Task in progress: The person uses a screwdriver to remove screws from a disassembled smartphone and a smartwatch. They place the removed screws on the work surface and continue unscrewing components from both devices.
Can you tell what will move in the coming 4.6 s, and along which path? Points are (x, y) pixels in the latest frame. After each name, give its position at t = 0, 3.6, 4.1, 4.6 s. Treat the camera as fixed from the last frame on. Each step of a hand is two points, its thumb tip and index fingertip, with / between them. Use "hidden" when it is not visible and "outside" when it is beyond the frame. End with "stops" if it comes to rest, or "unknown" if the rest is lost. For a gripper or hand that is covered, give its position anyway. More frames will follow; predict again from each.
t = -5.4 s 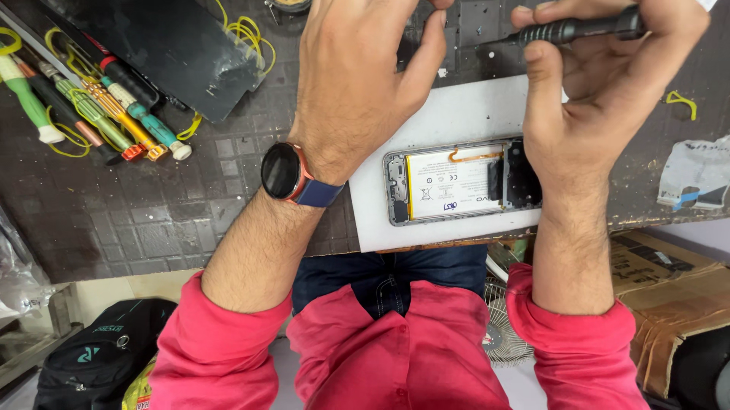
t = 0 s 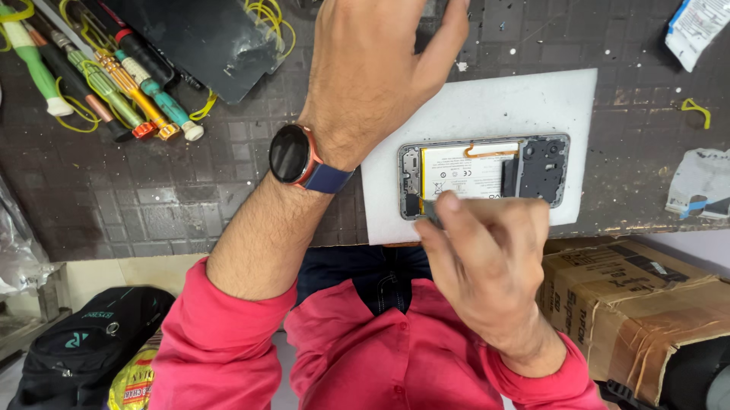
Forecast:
black precision screwdriver: (433, 212) (607, 2) (645, 66) (680, 125)
right hand: (422, 220)/(448, 185) (596, 40)/outside (613, 38)/(668, 4) (662, 117)/(661, 117)

